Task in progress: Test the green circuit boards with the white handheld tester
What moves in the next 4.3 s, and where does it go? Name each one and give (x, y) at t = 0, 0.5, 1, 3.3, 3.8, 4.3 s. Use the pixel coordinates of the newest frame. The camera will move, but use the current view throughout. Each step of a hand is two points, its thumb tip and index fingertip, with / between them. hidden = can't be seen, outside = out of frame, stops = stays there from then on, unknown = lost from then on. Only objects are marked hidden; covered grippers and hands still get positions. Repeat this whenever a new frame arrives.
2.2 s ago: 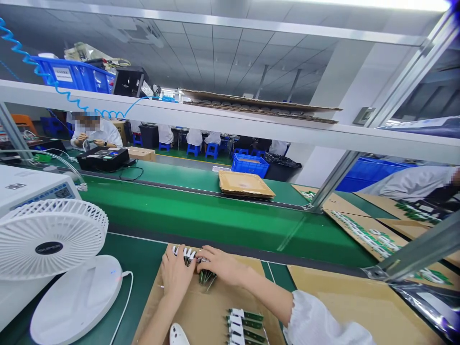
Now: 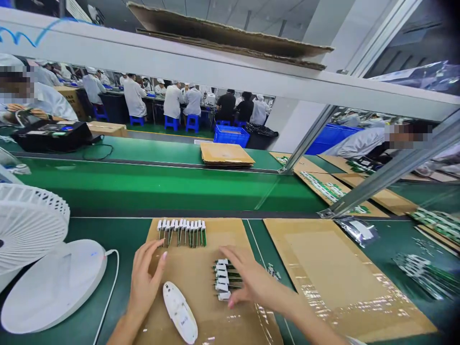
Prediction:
bunch of green circuit boards: (226, 279) (228, 240) (216, 223) hidden hidden (215, 232)
left hand: (160, 254)/(161, 241) (162, 254)/(162, 242) (163, 249)/(162, 236) outside unknown
right hand: (228, 303)/(219, 250) (223, 248)/(226, 223) (216, 222)/(223, 214) unknown

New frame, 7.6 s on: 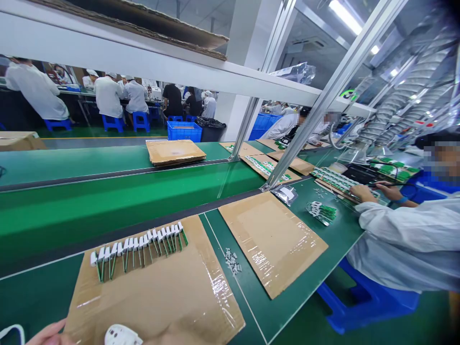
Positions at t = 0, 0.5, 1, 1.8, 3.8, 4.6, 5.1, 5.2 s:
white handheld tester: (122, 336) hidden hidden (127, 317) hidden (106, 340) (118, 325) (120, 323)
green circuit board with display: (182, 233) (182, 233) (188, 226) (129, 310) (168, 309) outside stops
green circuit board with display: hidden hidden (174, 237) (174, 237) (174, 237) (180, 240) stops

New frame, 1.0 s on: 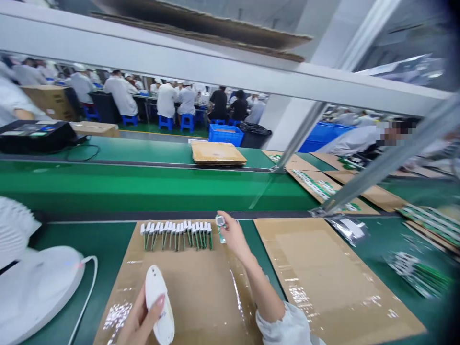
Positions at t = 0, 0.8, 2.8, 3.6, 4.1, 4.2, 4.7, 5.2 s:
white handheld tester: hidden (168, 289) hidden (147, 299) (158, 292) (160, 291) (167, 282) (166, 286)
green circuit board with display: (221, 227) (172, 283) (200, 299) (174, 326) stops
green circuit board with display: (210, 235) (210, 235) (210, 235) (211, 238) (209, 241) (211, 241) (209, 242) (173, 277)
right hand: (221, 228)/(215, 212) (169, 283)/(167, 268) (219, 303)/(193, 298) (211, 234)/(210, 216) (209, 238)/(207, 229) (211, 239)/(208, 230) (209, 239)/(212, 231) (175, 274)/(173, 260)

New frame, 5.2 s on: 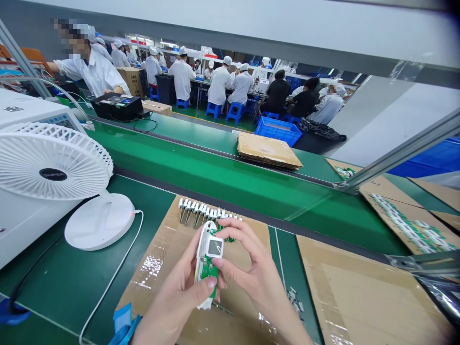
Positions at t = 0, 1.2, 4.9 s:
white handheld tester: (203, 264) (206, 272) (206, 248)
right hand: (214, 257)/(213, 243) (215, 262)/(212, 244) (243, 228)/(243, 208)

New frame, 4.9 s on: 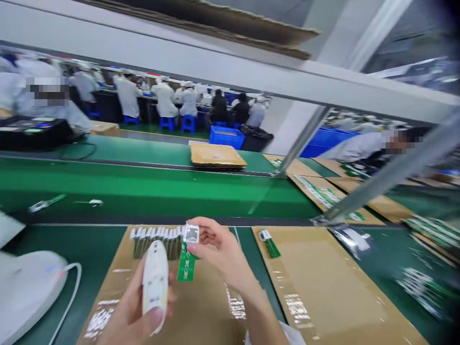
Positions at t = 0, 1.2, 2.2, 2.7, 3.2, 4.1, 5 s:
white handheld tester: (155, 285) (151, 304) (132, 306) (117, 312) (132, 314) (150, 303) (151, 309)
green circuit board with display: (189, 251) (151, 293) (169, 289) (178, 344) stops
green circuit board with display: hidden hidden (187, 247) (187, 247) (200, 243) (143, 299) (150, 301)
left hand: (161, 307)/(151, 254) (155, 298)/(152, 253) (128, 298)/(133, 270) (114, 301)/(117, 282) (133, 309)/(132, 277) (151, 299)/(149, 259) (152, 304)/(153, 263)
right hand: (187, 247)/(187, 226) (155, 288)/(144, 274) (172, 290)/(151, 295) (191, 296)/(170, 288) (204, 233)/(206, 231) (155, 286)/(148, 271) (156, 298)/(150, 269)

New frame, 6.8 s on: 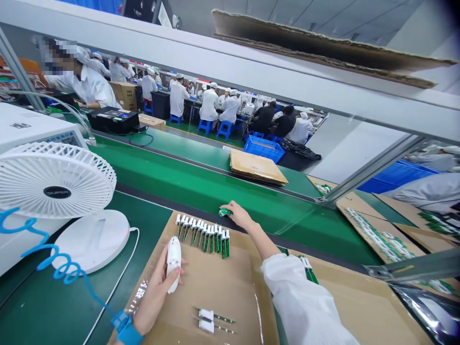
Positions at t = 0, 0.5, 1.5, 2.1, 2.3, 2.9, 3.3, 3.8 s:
white handheld tester: (173, 264) (173, 263) (176, 255) (187, 261) (195, 266) (206, 275) (207, 276) (208, 283)
green circuit board with display: (224, 212) (253, 230) (230, 242) (223, 246) (230, 249) (219, 267) (220, 269) (224, 274)
green circuit board with display: (228, 212) (257, 222) (198, 278) (194, 292) hidden hidden hidden hidden
left hand: (179, 263)/(168, 244) (180, 261)/(169, 244) (195, 256)/(188, 260) (195, 259)/(197, 243) (209, 277)/(203, 243) (213, 275)/(201, 239) (211, 275)/(202, 240) (214, 284)/(205, 245)
right hand: (224, 211)/(225, 208) (253, 220)/(241, 227) (229, 250)/(216, 249) (218, 253)/(216, 244) (223, 258)/(224, 227) (210, 267)/(208, 252) (210, 268)/(209, 253) (213, 272)/(212, 257)

